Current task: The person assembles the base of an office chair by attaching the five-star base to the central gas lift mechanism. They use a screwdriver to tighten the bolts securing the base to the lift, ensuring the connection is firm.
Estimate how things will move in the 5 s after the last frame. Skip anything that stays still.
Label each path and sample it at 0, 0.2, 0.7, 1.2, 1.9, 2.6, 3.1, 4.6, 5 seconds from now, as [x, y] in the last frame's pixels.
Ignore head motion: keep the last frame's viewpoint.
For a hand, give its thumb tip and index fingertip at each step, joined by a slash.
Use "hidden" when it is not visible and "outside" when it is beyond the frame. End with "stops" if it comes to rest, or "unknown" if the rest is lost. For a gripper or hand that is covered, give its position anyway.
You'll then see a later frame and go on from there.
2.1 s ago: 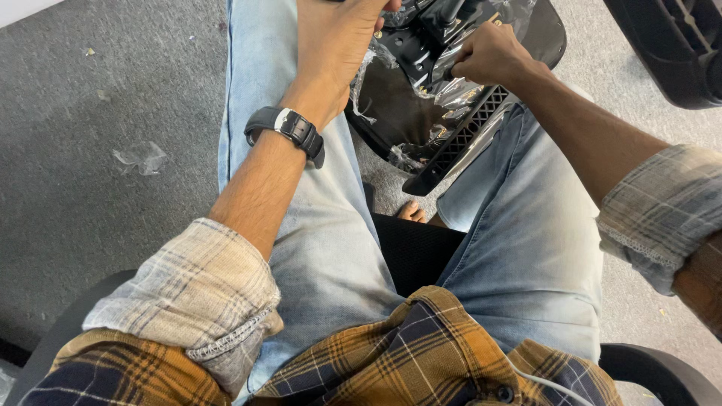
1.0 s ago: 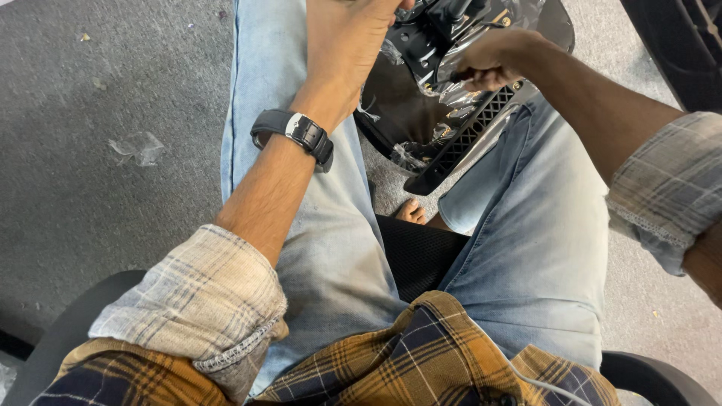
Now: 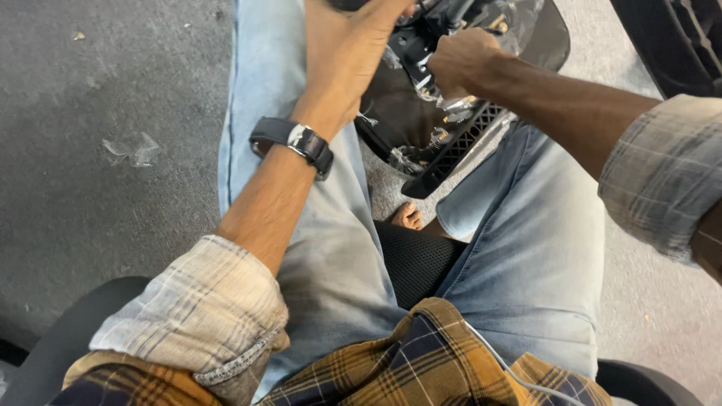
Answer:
red and black screwdriver: [445, 81] [447, 81] [451, 80] [453, 72] [456, 58] [451, 51] [447, 50] [452, 54] [447, 57]
left hand: outside/[414, 16] outside/[409, 6] outside/[407, 8] outside/[408, 7] outside/[393, 11] outside/[374, 19] outside/[394, 8] stops
right hand: [453, 87]/[465, 80] [444, 72]/[459, 76] [457, 64]/[456, 86] [444, 74]/[463, 70] [464, 34]/[485, 52] [458, 40]/[454, 29] [459, 39]/[448, 31] [461, 28]/[479, 53] [461, 49]/[446, 44]

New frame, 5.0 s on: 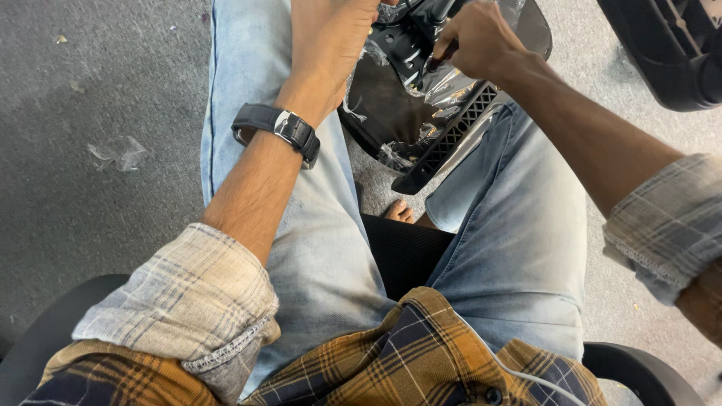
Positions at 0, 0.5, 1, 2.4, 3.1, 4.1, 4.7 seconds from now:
right hand: [453, 52]/[438, 47] [448, 40]/[461, 48] [443, 56]/[436, 45] [445, 39]/[460, 43] [437, 41]/[447, 37] [439, 42]/[459, 55] [438, 43]/[440, 51]

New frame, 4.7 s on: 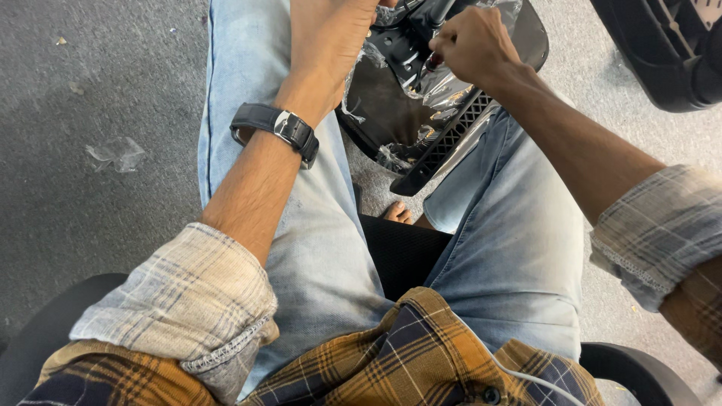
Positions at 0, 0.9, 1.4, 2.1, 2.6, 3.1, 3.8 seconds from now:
red and black screwdriver: [434, 61] [434, 66] [444, 55] [444, 50] [443, 56] [441, 58] [432, 68]
left hand: outside/[387, 2] outside/[389, 3] outside/[388, 5] outside/[389, 1] outside/[386, 1] outside/[386, 5] outside
right hand: [438, 42]/[440, 50] [452, 52]/[439, 53] [452, 35]/[463, 24] [450, 47]/[447, 33] [442, 38]/[459, 48] [446, 30]/[456, 49] [435, 45]/[429, 45]

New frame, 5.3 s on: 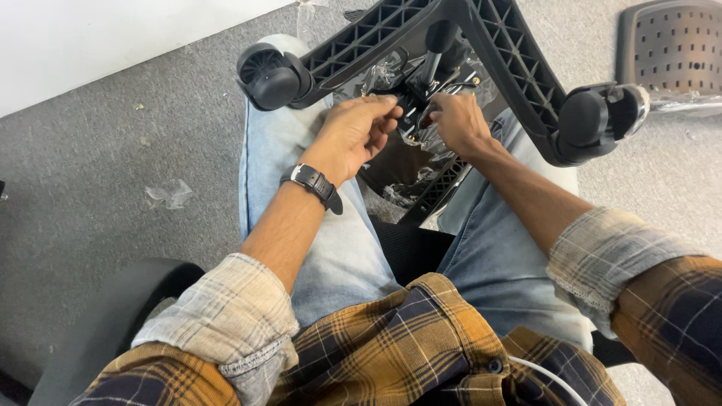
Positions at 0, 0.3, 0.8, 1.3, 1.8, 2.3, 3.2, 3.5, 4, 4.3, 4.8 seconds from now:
left hand: [390, 100]/[393, 105] [411, 103]/[409, 113] [375, 137]/[373, 130] [379, 131]/[378, 124] [382, 129]/[381, 121] [385, 131]/[382, 122] [379, 130]/[377, 121] [375, 107]/[367, 97] [370, 77]/[374, 82] [371, 75]/[370, 75] [372, 74]/[369, 72]
right hand: [431, 113]/[429, 105] [423, 110]/[424, 114] [431, 107]/[423, 99] [434, 96]/[447, 114] [430, 94]/[444, 101] [429, 96]/[442, 112] [439, 103]/[425, 101] [427, 94]/[422, 82] [431, 102]/[419, 96] [433, 94]/[431, 103] [432, 92]/[444, 94]

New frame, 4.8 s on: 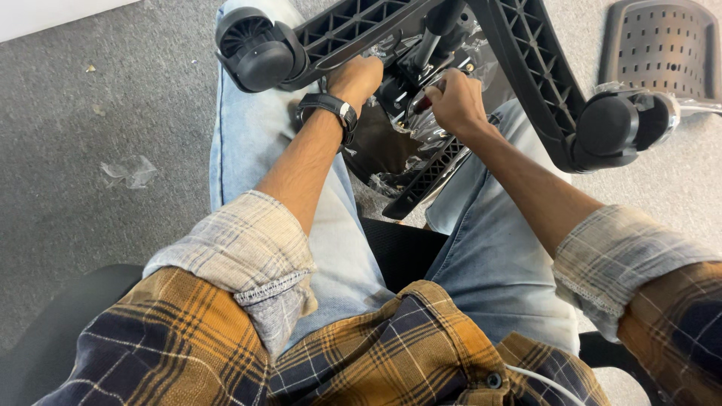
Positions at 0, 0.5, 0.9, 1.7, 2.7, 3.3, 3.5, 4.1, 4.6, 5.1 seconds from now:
red and black screwdriver: [423, 104] [417, 106] [421, 107] [423, 107] [400, 95] [389, 85] [390, 96] [400, 99] [402, 99] [397, 86]
black office chair with wheeled five-star base: [420, 62] [418, 61] [419, 62] [418, 60] [420, 61] [416, 54] [418, 57] [411, 46] stops
left hand: [369, 66]/[365, 64] [369, 66]/[367, 66] [371, 64]/[367, 65] [373, 64]/[368, 66] [400, 125]/[403, 100] [387, 104]/[379, 87] [387, 107]/[383, 91] [396, 107]/[398, 94] [397, 106]/[400, 94] [395, 96]/[391, 108]
right hand: [429, 88]/[440, 91] [419, 94]/[430, 80] [424, 104]/[430, 83] [433, 106]/[422, 99] [404, 86]/[421, 85] [415, 99]/[418, 105] [413, 112]/[415, 112] [410, 117]/[416, 120] [402, 117]/[407, 117] [415, 125]/[416, 130]

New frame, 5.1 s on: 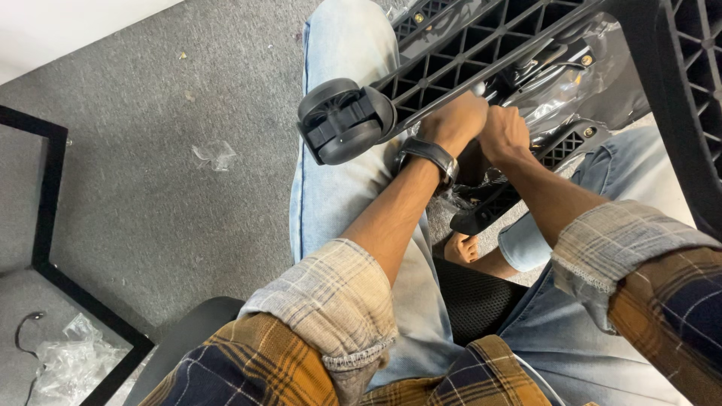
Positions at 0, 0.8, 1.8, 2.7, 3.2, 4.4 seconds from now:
left hand: [477, 102]/[469, 114] [472, 88]/[470, 107] [480, 88]/[477, 107] [456, 84]/[452, 103] [472, 99]/[465, 109] [488, 83]/[487, 96]
right hand: [491, 128]/[491, 133] [480, 124]/[492, 127] [491, 121]/[490, 124] [481, 84]/[485, 92] [478, 97]/[474, 108] [459, 115]/[470, 112]

